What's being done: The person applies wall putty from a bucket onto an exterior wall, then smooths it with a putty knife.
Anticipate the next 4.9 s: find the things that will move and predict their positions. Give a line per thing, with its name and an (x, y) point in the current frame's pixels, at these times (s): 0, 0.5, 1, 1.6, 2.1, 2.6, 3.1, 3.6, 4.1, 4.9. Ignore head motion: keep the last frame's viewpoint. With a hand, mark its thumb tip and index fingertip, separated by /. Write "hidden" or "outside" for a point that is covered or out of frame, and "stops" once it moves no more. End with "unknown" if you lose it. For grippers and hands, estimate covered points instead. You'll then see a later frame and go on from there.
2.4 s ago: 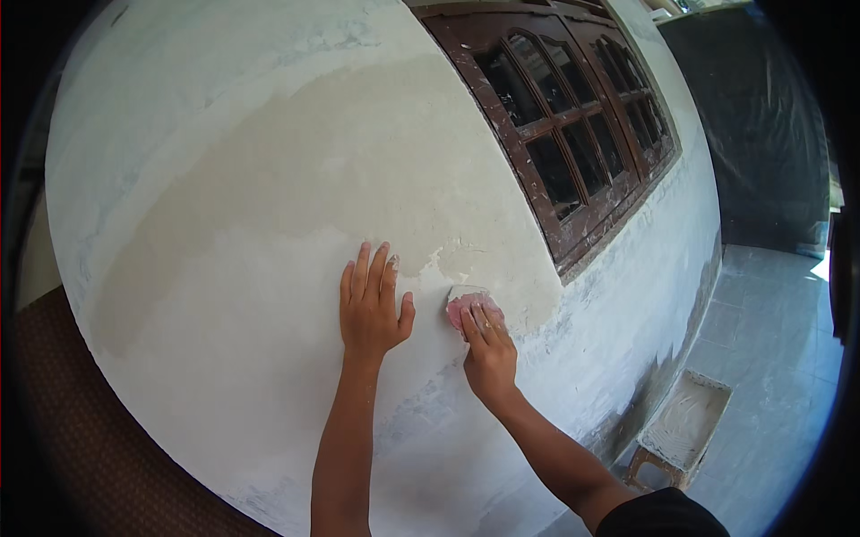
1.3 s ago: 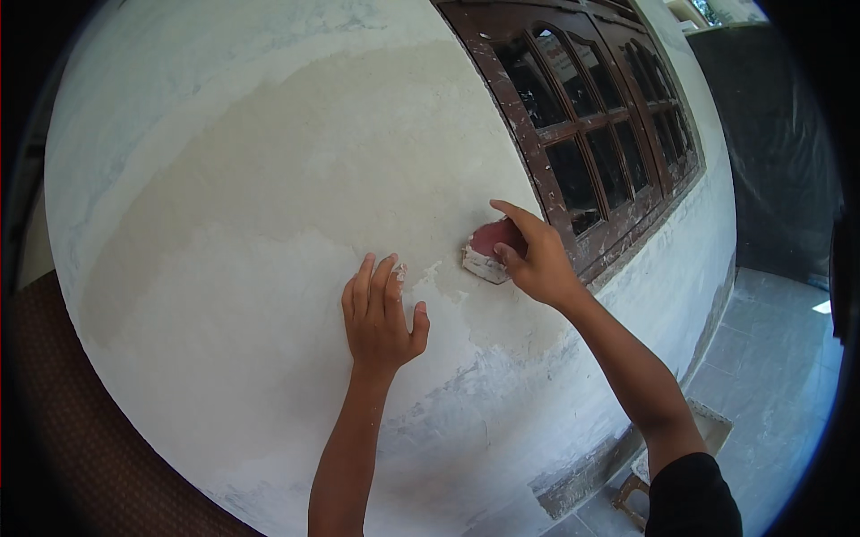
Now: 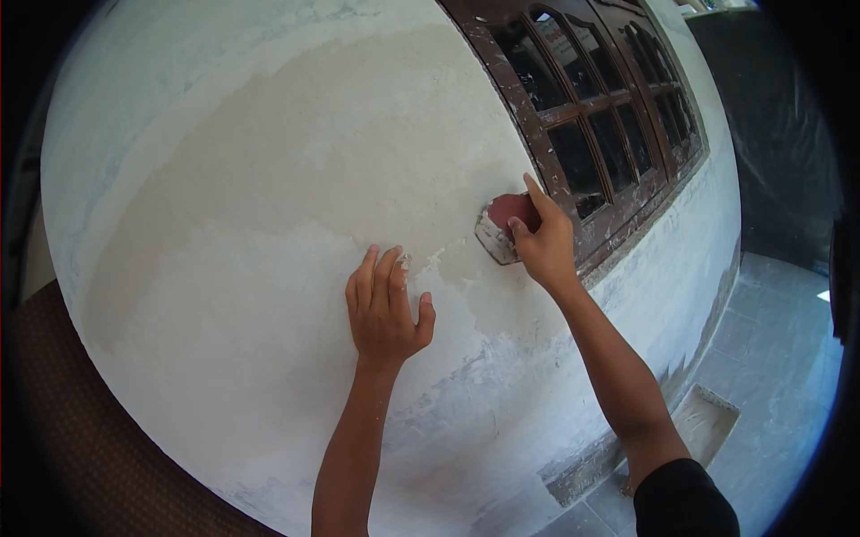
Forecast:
red putty scraper: (508, 226) (479, 263) (527, 251) (511, 238) (538, 220) (490, 265) (502, 258) (534, 221) (473, 254) (541, 227)
right hand: (514, 222)/(527, 177) (487, 265)/(490, 212) (528, 250)/(549, 207) (518, 238)/(532, 187) (543, 217)/(564, 177) (502, 263)/(511, 211) (510, 256)/(524, 207) (537, 221)/(558, 177) (479, 256)/(485, 202) (544, 222)/(569, 185)

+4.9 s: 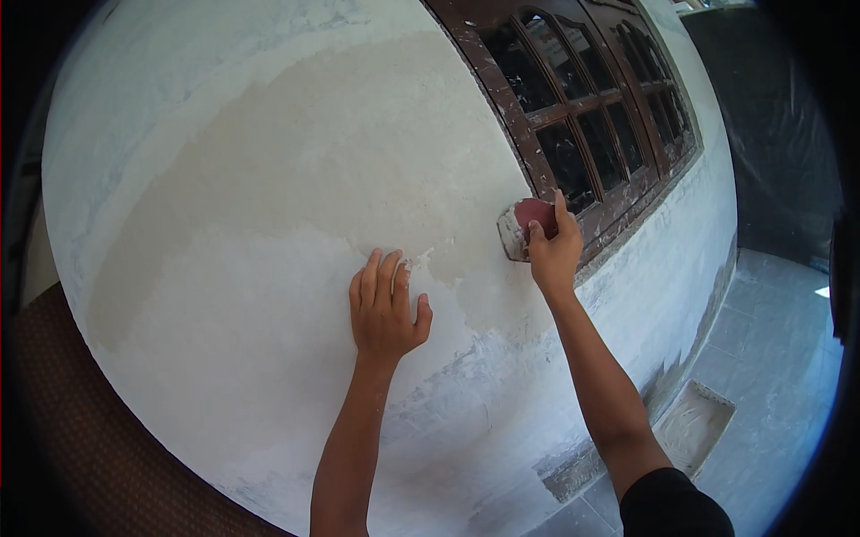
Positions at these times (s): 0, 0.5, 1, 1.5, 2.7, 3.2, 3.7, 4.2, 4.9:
red putty scraper: (529, 227) (498, 250) (529, 240) (494, 260) (632, 250) (737, 298) (729, 386) (702, 444) (678, 438)
left hand: (418, 296)/(403, 265) (423, 302)/(413, 273) (426, 303)/(416, 276) (423, 306)/(416, 278) (594, 303)/(591, 284) (707, 328)/(710, 309) (700, 400)/(702, 387) (655, 457)/(659, 445) (634, 487)/(630, 477)
right hand: (533, 222)/(557, 186) (505, 250)/(525, 203) (534, 236)/(562, 207) (505, 259)/(525, 220) (646, 244)/(652, 228) (748, 294)/(753, 280) (739, 386)/(744, 375) (710, 444)/(714, 436) (685, 437)/(684, 426)

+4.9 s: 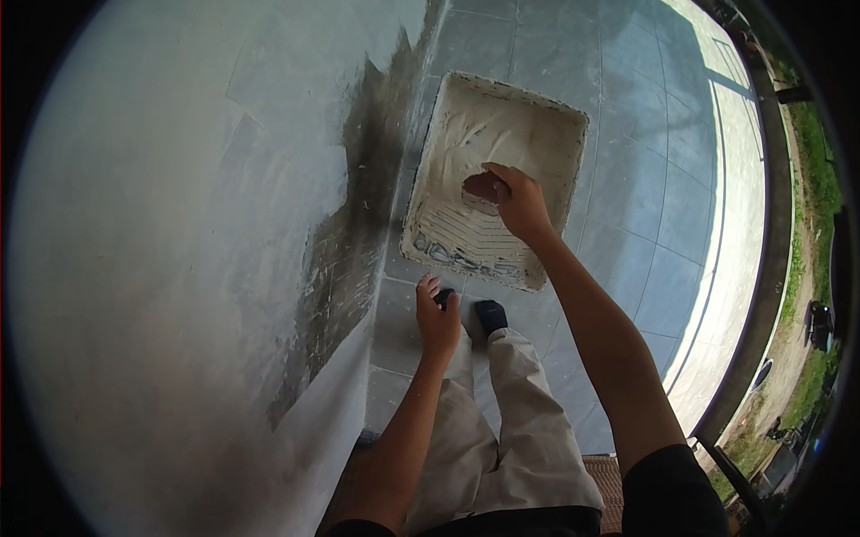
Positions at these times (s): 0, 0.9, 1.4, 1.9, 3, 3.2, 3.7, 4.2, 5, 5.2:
red putty scraper: (484, 191) (476, 187) (469, 203) (446, 177) (461, 216) (471, 201) (390, 107) hidden hidden hidden
left hand: (453, 296)/(431, 277) (444, 275)/(425, 264) (440, 274)/(422, 264) (436, 270)/(409, 263) (421, 274)/(382, 252) (419, 263)/(369, 231) (282, 269)/(170, 218) unknown
right hand: (498, 185)/(487, 165) (490, 182)/(481, 158) (483, 199)/(474, 174) (463, 174)/(453, 151) (474, 205)/(471, 191) (489, 194)/(481, 182) (450, 136)/(432, 60) unknown

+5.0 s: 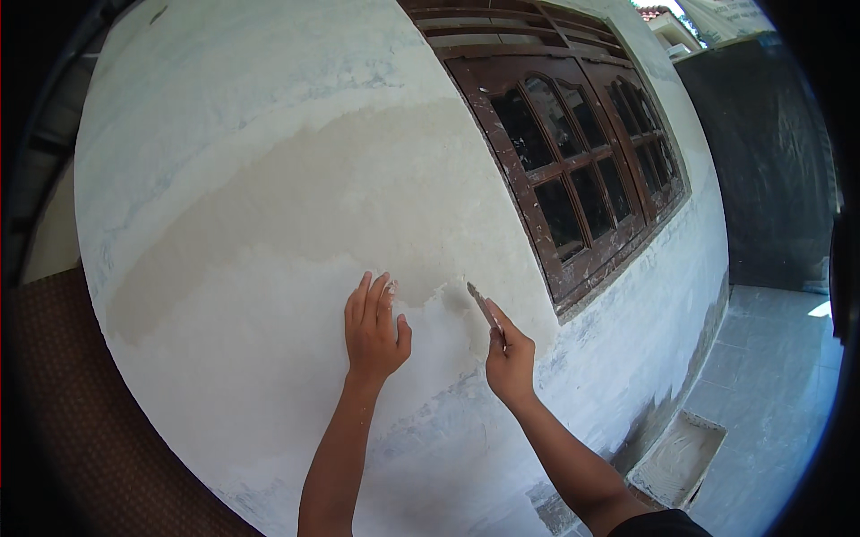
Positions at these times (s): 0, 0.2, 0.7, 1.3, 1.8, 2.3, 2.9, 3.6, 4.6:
red putty scraper: (485, 310) (451, 307) (436, 350) (501, 262) (473, 280) (456, 296) (436, 297) (489, 279) (488, 272)
left hand: (397, 318)/(392, 287) (378, 324)/(374, 292) (382, 324)/(371, 292) (402, 315)/(391, 282) stops
right hand: (495, 335)/(489, 302) (465, 338)/(455, 302) (443, 375)/(437, 343) (491, 266)/(509, 224) (482, 282)/(493, 238) (477, 286)/(487, 243) (462, 285)/(479, 242) (492, 278)/(506, 239) (488, 276)/(502, 236)

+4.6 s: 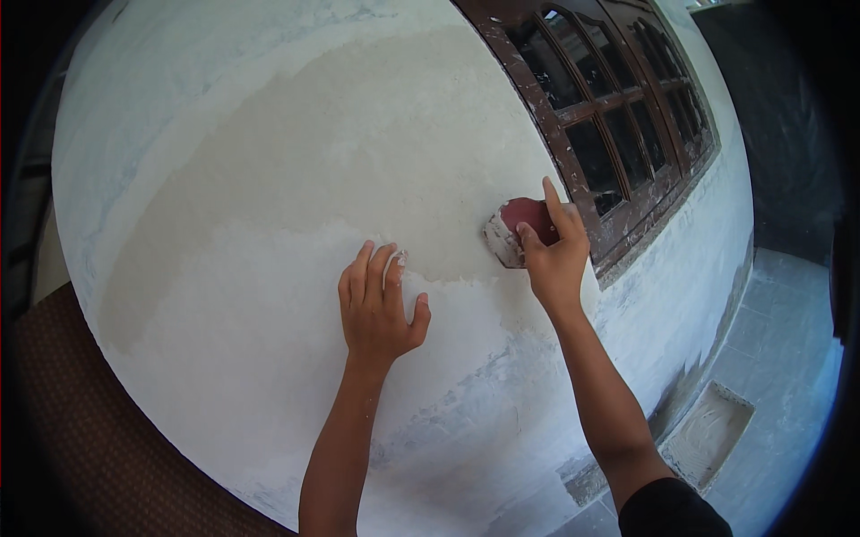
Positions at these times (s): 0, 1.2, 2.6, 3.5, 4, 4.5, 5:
red putty scraper: (517, 231) (494, 263) (522, 227) (500, 249) (526, 230) (542, 226) (499, 252)
right hand: (517, 236)/(532, 187) (491, 295)/(486, 282) (534, 224)/(548, 206) (533, 239)/(545, 228) (540, 235)/(554, 229) (555, 229)/(566, 229) (532, 243)/(547, 248)

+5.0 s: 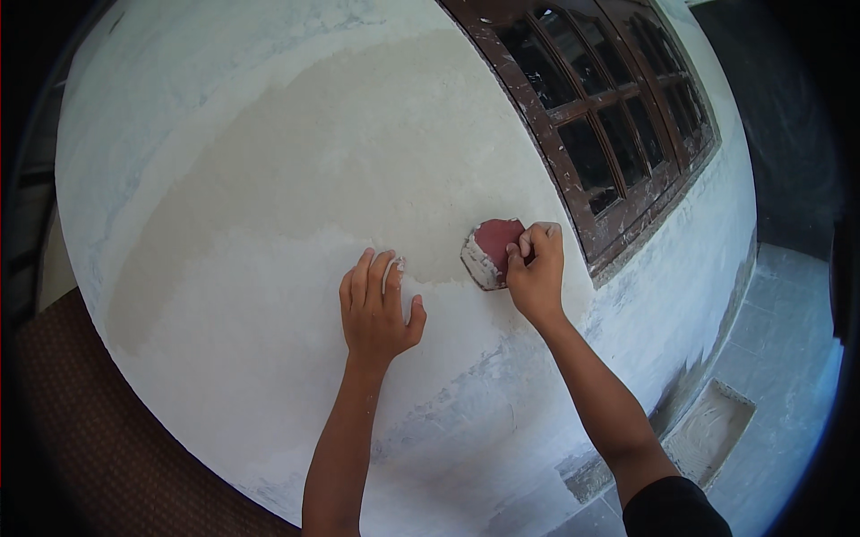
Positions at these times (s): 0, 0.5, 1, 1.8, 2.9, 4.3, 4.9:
red putty scraper: (493, 252) (478, 258) (531, 232) (449, 246) (633, 249) (724, 429) (708, 441)
left hand: (413, 297)/(398, 263) (416, 298)/(403, 265) (418, 299)/(405, 265) (424, 298)/(413, 268) (596, 312)/(594, 290) (679, 451)/(685, 434) (659, 489)/(659, 483)
right hand: (527, 243)/(541, 248) (516, 247)/(528, 254) (536, 239)/(547, 246) (490, 232)/(498, 235) (645, 244)/(656, 250) (733, 429)/(735, 426) (714, 442)/(714, 439)

